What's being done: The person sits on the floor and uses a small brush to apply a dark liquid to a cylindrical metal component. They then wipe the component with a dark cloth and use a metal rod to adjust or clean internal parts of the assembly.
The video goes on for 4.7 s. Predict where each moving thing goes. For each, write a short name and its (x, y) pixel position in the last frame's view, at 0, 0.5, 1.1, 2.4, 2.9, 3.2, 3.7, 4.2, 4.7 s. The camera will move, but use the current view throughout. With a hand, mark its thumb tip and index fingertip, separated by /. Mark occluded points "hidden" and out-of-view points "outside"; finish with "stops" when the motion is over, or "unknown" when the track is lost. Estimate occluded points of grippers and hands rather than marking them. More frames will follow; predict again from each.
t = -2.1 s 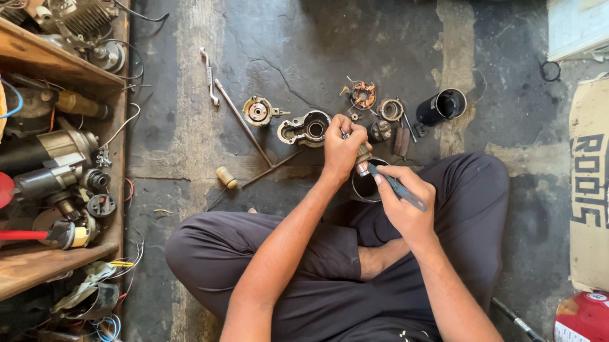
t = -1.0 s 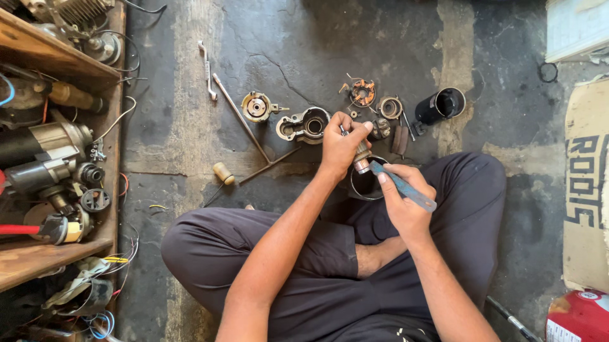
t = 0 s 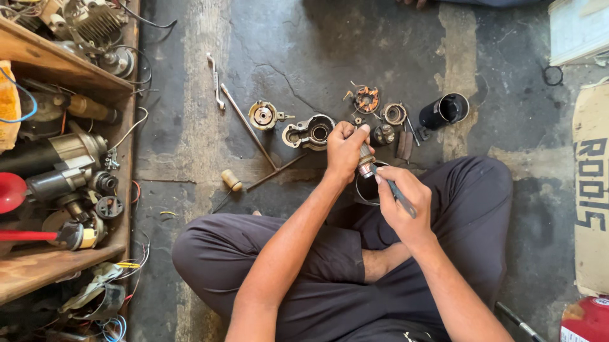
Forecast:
flat blue-grey blade tool: (396, 192) (398, 185) (397, 186) (394, 187) (396, 193) (398, 194) (396, 186) (421, 183) (406, 188)
left hand: (365, 128)/(351, 136) (366, 128)/(352, 136) (368, 128)/(352, 136) (365, 129)/(352, 136) (366, 127)/(353, 135) (366, 128)/(353, 136) (365, 129)/(352, 137) (368, 127)/(351, 136) (368, 137)/(365, 123)
right hand: (378, 177)/(381, 170) (381, 174)/(385, 169) (384, 175)/(386, 170) (381, 174)/(383, 169) (380, 175)/(382, 168) (380, 173)/(382, 168) (381, 171)/(383, 167) (399, 171)/(409, 162) (386, 176)/(391, 170)

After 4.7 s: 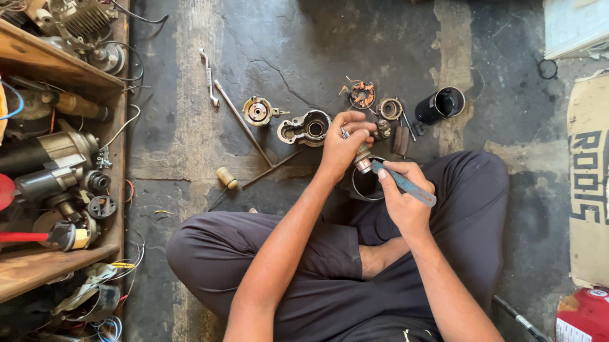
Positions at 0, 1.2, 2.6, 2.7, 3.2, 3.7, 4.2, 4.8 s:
flat blue-grey blade tool: (403, 183) (392, 183) (394, 187) (392, 181) (393, 189) (389, 183) (393, 186) (395, 182)
left hand: (364, 131)/(361, 118) (368, 120)/(350, 130) (368, 120)/(350, 131) (367, 122)/(351, 131) (366, 121)/(349, 131) (364, 122)/(350, 130) (366, 121)/(350, 120) (366, 123)/(350, 119)

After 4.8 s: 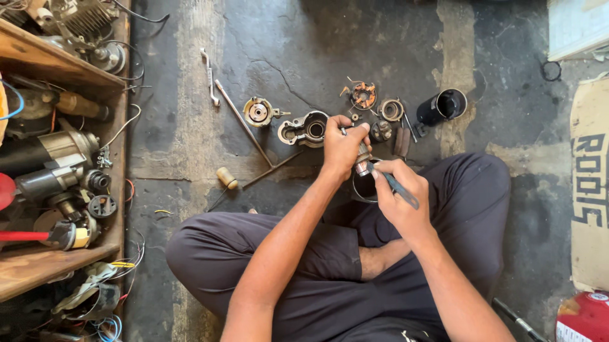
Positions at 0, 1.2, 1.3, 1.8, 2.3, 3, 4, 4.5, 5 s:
flat blue-grey blade tool: (394, 184) (398, 184) (396, 185) (391, 186) (389, 182) (390, 190) (394, 192) (390, 193) (408, 204)
right hand: (372, 168)/(376, 164) (375, 171)/(380, 164) (374, 171)/(379, 166) (372, 168)/(376, 164) (374, 169)/(378, 165) (374, 171)/(378, 167) (375, 170)/(378, 167) (375, 172)/(378, 169) (388, 189)/(397, 180)

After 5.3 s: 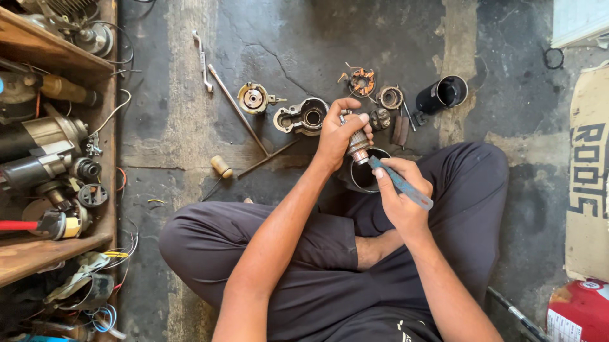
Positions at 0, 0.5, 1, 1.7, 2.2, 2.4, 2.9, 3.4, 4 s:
flat blue-grey blade tool: (401, 183) (396, 179) (395, 182) (388, 184) (386, 179) (390, 182) (388, 180) stops
left hand: (364, 118)/(357, 105) (361, 123)/(362, 105) (363, 127)/(364, 108) (365, 123)/(362, 118) (362, 121)/(357, 120) stops
right hand: (380, 170)/(386, 160) (375, 165)/(380, 158) (376, 166)/(381, 160) (372, 162)/(376, 158) (370, 162)/(375, 158) (372, 161)/(377, 157) (370, 161)/(377, 158) (370, 160)/(376, 157) (371, 168)/(373, 164)

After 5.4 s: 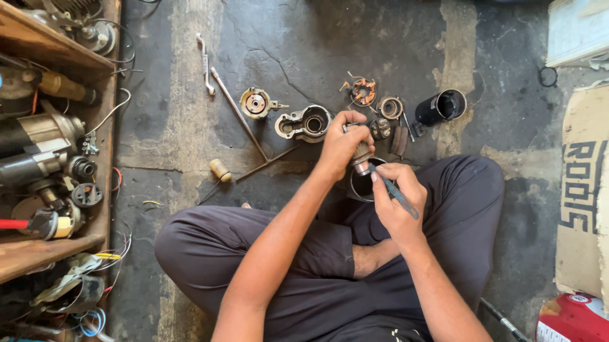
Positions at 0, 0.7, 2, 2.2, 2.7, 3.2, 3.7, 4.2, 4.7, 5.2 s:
flat blue-grey blade tool: (394, 191) (394, 187) (392, 191) (389, 186) (391, 194) (388, 186) (412, 175) (400, 182) (393, 194) (390, 191)
left hand: (366, 131)/(363, 120) (371, 121)/(355, 128) (368, 120)/(351, 128) (369, 120)/(351, 127) (368, 122)/(352, 130) (367, 120)/(350, 128) (367, 121)/(350, 128) (369, 123)/(351, 129) (376, 122)/(361, 128) (371, 121)/(351, 129)
right hand: (376, 175)/(383, 172) (375, 168)/(382, 164) (374, 170)/(380, 167) (374, 170)/(381, 167) (373, 170)/(378, 168) (374, 171)/(379, 167) (389, 165)/(393, 160) (379, 170)/(384, 165) (373, 175)/(379, 170) (373, 174)/(378, 172)

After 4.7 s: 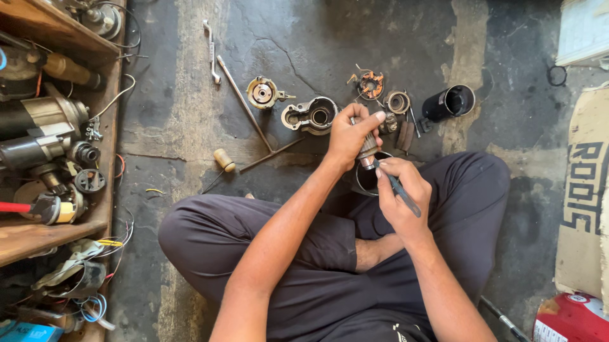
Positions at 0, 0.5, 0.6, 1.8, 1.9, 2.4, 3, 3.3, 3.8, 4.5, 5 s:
flat blue-grey blade tool: (398, 188) (394, 186) (395, 187) (393, 186) (395, 190) (393, 184) (413, 192) (406, 183) (403, 183) (404, 180) (410, 187)
left hand: (381, 115)/(366, 121) (375, 113)/(356, 121) (375, 114)/(356, 121) (373, 116)/(355, 122) (372, 115)/(354, 120) (372, 113)/(355, 121) (370, 114)/(351, 122) (369, 112)/(351, 120) (371, 113)/(353, 121) stops
right hand: (378, 169)/(384, 163) (378, 168)/(383, 165) (378, 167)/(382, 165) (379, 168)/(381, 166) (377, 168)/(381, 167) (380, 169)/(383, 167) (391, 177)/(398, 171) (383, 167)/(391, 160) (381, 168)/(388, 162) (382, 163)/(386, 159) (389, 171)/(399, 167)

